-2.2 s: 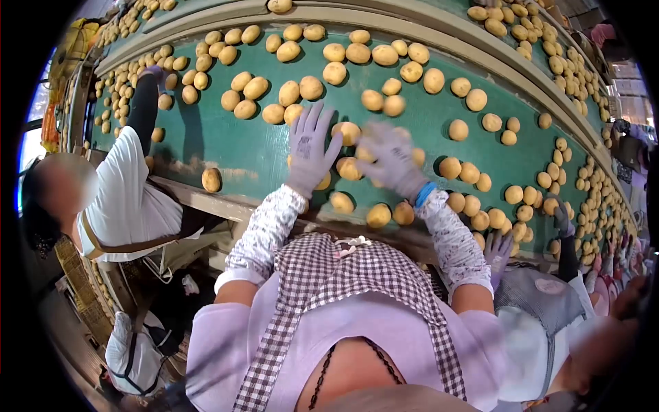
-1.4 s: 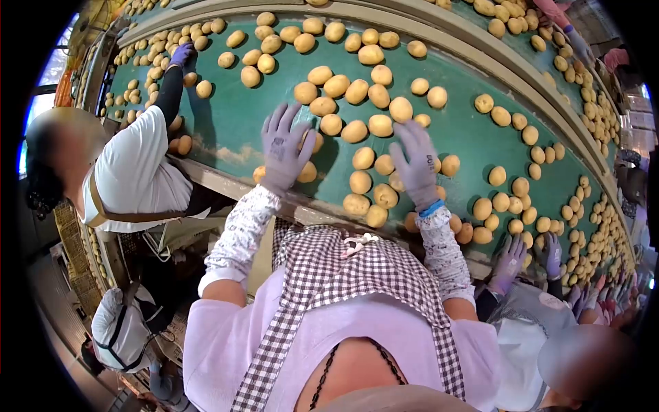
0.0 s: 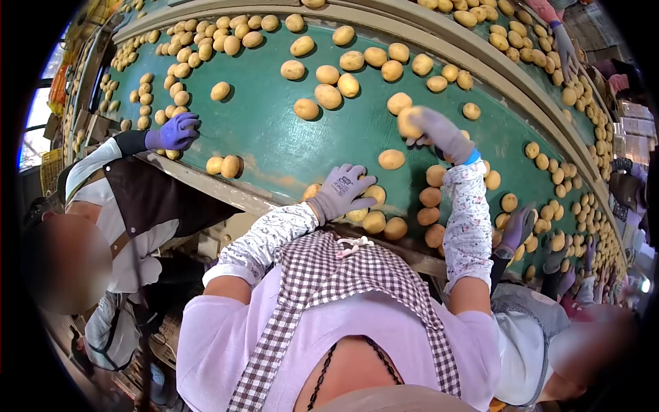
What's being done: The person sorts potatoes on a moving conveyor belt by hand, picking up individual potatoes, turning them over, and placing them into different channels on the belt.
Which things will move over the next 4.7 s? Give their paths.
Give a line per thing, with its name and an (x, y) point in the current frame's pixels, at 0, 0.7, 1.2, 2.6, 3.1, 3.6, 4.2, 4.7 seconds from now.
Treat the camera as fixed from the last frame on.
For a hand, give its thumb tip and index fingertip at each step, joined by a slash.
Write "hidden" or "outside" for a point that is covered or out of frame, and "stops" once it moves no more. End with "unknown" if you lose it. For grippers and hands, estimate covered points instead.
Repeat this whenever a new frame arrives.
yellow potato: (410, 123) outside hidden hidden hidden hidden hidden hidden
yellow potato: hidden hidden hidden hidden hidden (153, 106) (137, 107) (138, 31)
left hand: (372, 204)/(375, 181) (241, 168)/(235, 145) (234, 137)/(227, 115) (174, 139)/(175, 124) (176, 100)/(170, 82) (143, 107)/(150, 103) (135, 100)/(138, 91) (137, 40)/(140, 35)
right hand: (410, 118)/(403, 121) (368, 32)/(367, 28) (296, 90)/(303, 71) (193, 83)/(199, 73) (219, 42)/(226, 30) (201, 42)/(206, 35) (159, 90)/(163, 79) (172, 92)/(177, 84)

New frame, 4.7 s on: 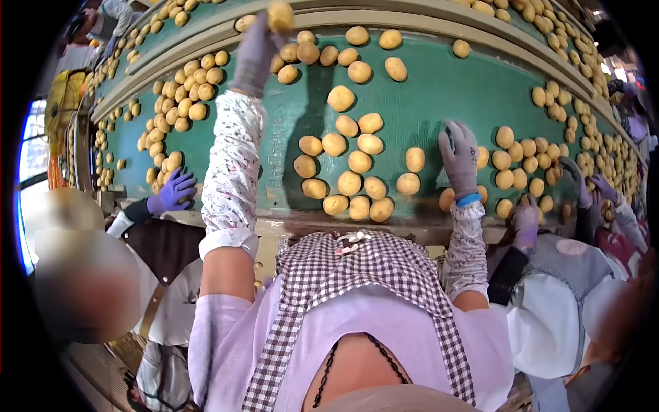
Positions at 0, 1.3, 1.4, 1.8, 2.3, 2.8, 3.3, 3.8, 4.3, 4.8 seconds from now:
left hand: (288, 34)/(282, 26) (206, 170)/(194, 154) (209, 159)/(197, 142) (193, 171)/(182, 156) (188, 195)/(181, 177) (166, 140)/(159, 125) (150, 177)/(141, 165) (146, 188)/(141, 173) (136, 189)/(131, 176) (135, 186)/(128, 171)
right hand: (434, 139)/(436, 127) (283, 67)/(288, 51) (253, 109)/(253, 92) (234, 145)/(238, 140) (196, 113)/(199, 104) (189, 111)/(188, 93) (160, 84)/(167, 73) (167, 103)/(172, 86) (145, 170)/(145, 165) (143, 118)/(151, 113)

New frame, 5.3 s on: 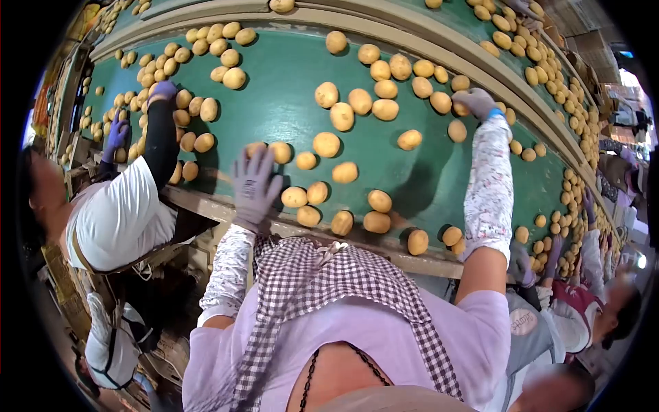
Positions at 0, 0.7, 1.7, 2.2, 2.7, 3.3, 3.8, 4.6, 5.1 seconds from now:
yellow potato: hidden (387, 85) outside hidden hidden hidden hidden hidden hidden
left hand: (285, 181)/(275, 153) (239, 180)/(235, 152) (165, 148)/(152, 132) (179, 168)/(176, 144) (143, 135)/(136, 120) (127, 145)/(122, 128) (131, 137)/(131, 118) (107, 121)/(105, 110) (115, 134)/(119, 119)
right hand: (458, 90)/(467, 87) (379, 69)/(393, 72) (286, 39)/(284, 34) (221, 77)/(228, 72) (206, 85)/(208, 70) (144, 92)/(141, 86) (160, 50)/(171, 34) (211, 34)/(227, 26) (128, 78)/(134, 75)

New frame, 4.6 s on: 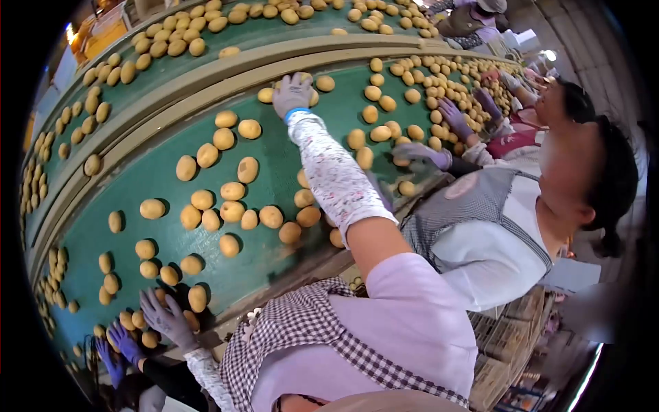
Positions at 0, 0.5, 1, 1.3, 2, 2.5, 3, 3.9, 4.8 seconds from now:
oval yellow potato: (249, 129) (249, 129) (249, 129) (140, 216) (103, 153) hidden hidden hidden hidden
left hand: (166, 295)/(149, 286) (216, 287)/(204, 265) (205, 307)/(183, 284) (197, 313)/(185, 291) (135, 350)/(117, 337) (99, 344)/(86, 337) (112, 361)/(99, 348) unknown
right hand: (275, 92)/(287, 80) (205, 184)/(205, 179) (181, 252)/(175, 244) (153, 206)/(163, 189) (113, 156)/(120, 153) (126, 299)/(120, 281) (73, 279)/(75, 272) (77, 322)/(77, 315) unknown

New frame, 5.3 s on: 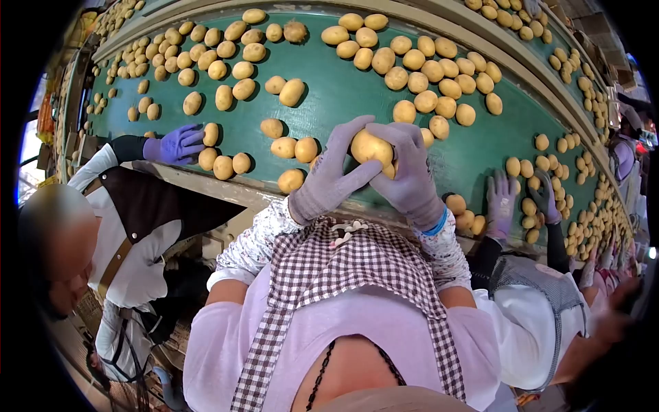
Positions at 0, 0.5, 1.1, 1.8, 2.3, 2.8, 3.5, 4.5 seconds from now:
large oval yellow potato: (371, 148) (306, 147) (432, 117) (394, 118) (330, 95) hidden hidden hidden
left hand: (376, 170)/(367, 122) (294, 132)/(302, 125) (314, 174)/(321, 154) (246, 156)/(254, 138) (174, 120)/(171, 116) (201, 110)/(205, 89) (162, 142)/(164, 131) (120, 116)/(117, 106)
right hand: (370, 167)/(371, 130) (304, 163)/(298, 122) (414, 125)/(448, 110) (381, 122)/(395, 111) (313, 105)/(357, 87) (292, 6)/outside (259, 24)/(271, 19) (189, 28)/(212, 18)

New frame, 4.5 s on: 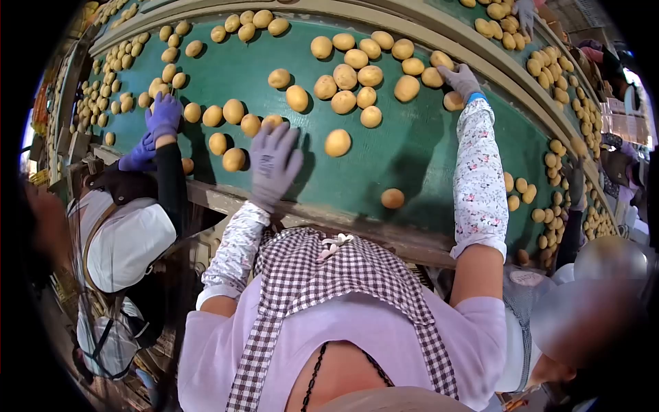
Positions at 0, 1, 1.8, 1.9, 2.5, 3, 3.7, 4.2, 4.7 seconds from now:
potato with a dry root: hidden hidden (185, 100) (185, 100) (185, 100) (185, 100) (160, 104) (132, 90) hidden
left hand: (297, 151)/(293, 129) (273, 147)/(272, 116) (197, 112)/(193, 92) (207, 129)/(207, 105) (148, 126)/(144, 109) (164, 135)/(168, 116) (125, 127)/(121, 112) (120, 138)/(121, 122) (111, 127)/(110, 111)
right hand: (435, 67)/(452, 68) (309, 98)/(314, 86) (192, 154)/(199, 137) (186, 168)/(190, 161) (249, 58)/(259, 48) (210, 49)/(224, 44) (140, 109)/(145, 96) (132, 90)/(140, 81) (118, 87)/(121, 83)

